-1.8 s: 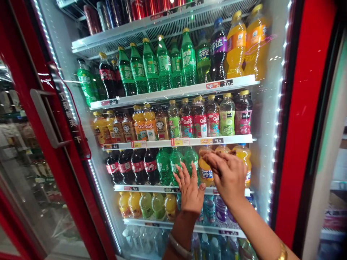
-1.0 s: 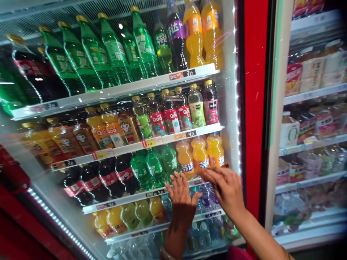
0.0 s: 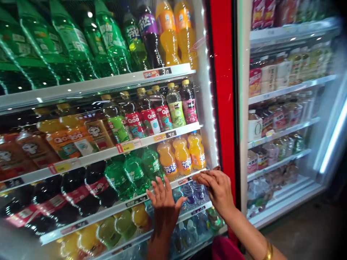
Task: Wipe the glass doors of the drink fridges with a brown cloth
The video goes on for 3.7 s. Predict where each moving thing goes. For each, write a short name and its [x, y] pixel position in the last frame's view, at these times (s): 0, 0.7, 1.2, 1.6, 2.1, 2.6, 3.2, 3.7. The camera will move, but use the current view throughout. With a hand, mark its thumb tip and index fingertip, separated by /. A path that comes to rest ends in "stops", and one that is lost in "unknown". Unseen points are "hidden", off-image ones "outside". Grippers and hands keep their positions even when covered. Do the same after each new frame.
brown cloth: [205, 176] [218, 140] [228, 137] [231, 105] [236, 51] outside outside outside
left hand: [183, 191]/[165, 179] [213, 177]/[200, 160] [233, 156]/[218, 138] [230, 131]/[218, 115] [242, 39]/[220, 25] outside outside outside
right hand: [207, 181]/[202, 174] [224, 146]/[219, 137] [226, 143]/[223, 135] unknown

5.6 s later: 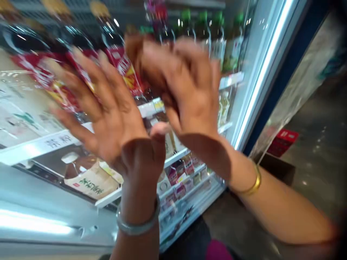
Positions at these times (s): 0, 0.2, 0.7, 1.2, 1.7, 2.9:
brown cloth: [149, 61] [133, 60] [213, 51] [246, 60] [245, 64] hidden
left hand: [177, 105]/[100, 54] [167, 121]/[94, 52] [218, 96]/[180, 46] [256, 80]/[227, 44] [258, 83]/[231, 51] [242, 87]/[256, 61]
right hand: [152, 75]/[143, 36] [152, 97]/[133, 59] [210, 77]/[215, 32] [241, 72]/[247, 50] [242, 78]/[250, 55] unknown

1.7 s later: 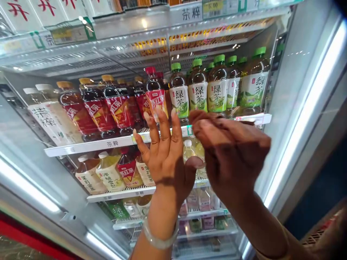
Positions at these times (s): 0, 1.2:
left hand: [204, 165]/[175, 113] [236, 142]/[244, 117]

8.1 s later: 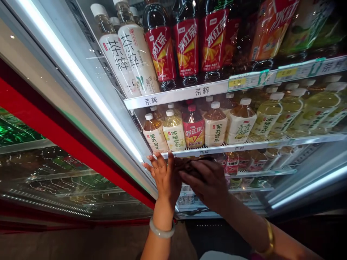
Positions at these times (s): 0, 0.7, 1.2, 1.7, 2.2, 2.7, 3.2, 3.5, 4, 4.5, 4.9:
brown cloth: [187, 166] [208, 156] [229, 158] [245, 160] [247, 166] [262, 166] [272, 163] [297, 154] [317, 147] outside outside
left hand: [172, 164]/[168, 154] [176, 167]/[175, 157] [194, 169]/[198, 159] [203, 172]/[207, 160] [215, 173]/[218, 161] [236, 170]/[245, 157] [245, 171]/[251, 157] [247, 170]/[255, 156] [278, 166]/[295, 150] [308, 161]/[337, 143] [309, 158]/outside
right hand: [192, 174]/[185, 172] [206, 166]/[212, 166] [224, 167]/[230, 166] [237, 167]/[245, 167] [242, 170]/[248, 168] [255, 169]/[268, 163] [266, 165]/[282, 158] [285, 160]/[308, 151] [302, 156]/[329, 148] outside outside

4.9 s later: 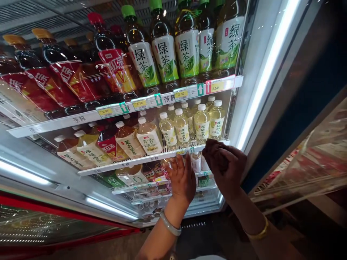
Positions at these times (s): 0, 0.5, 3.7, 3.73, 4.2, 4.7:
brown cloth: [214, 152] [234, 153] hidden hidden hidden [219, 187]
left hand: [186, 169]/[186, 157] [202, 169]/[208, 156] [211, 183]/[217, 174] stops
right hand: [209, 160]/[217, 153] [227, 157]/[236, 150] unknown

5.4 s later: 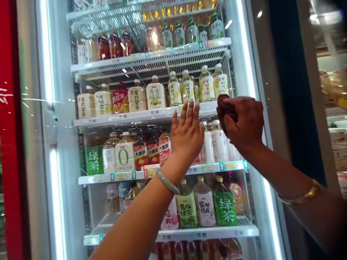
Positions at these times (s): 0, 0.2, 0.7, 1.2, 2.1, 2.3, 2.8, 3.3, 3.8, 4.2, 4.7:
brown cloth: [226, 109] [199, 123] [209, 109] [195, 119] [177, 124] [176, 139] [157, 123] [141, 126] [135, 126] [142, 129] [145, 135]
left hand: [201, 125]/[199, 104] [194, 127]/[193, 107] [192, 131]/[190, 111] [181, 133]/[177, 113] [172, 139]/[174, 121] [166, 137]/[163, 117] [145, 141]/[142, 121] [140, 141]/[140, 124] [132, 143]/[129, 124] [131, 143]/[129, 124] [130, 148]/[129, 129]
right hand: [222, 116]/[219, 105] [200, 126]/[196, 118] [204, 117]/[201, 109] [189, 127]/[188, 118] [178, 133]/[176, 125] [173, 140]/[171, 133] [154, 129]/[153, 121] [139, 127]/[141, 120] [133, 136]/[135, 127] [139, 140]/[140, 131] [144, 147]/[143, 138]

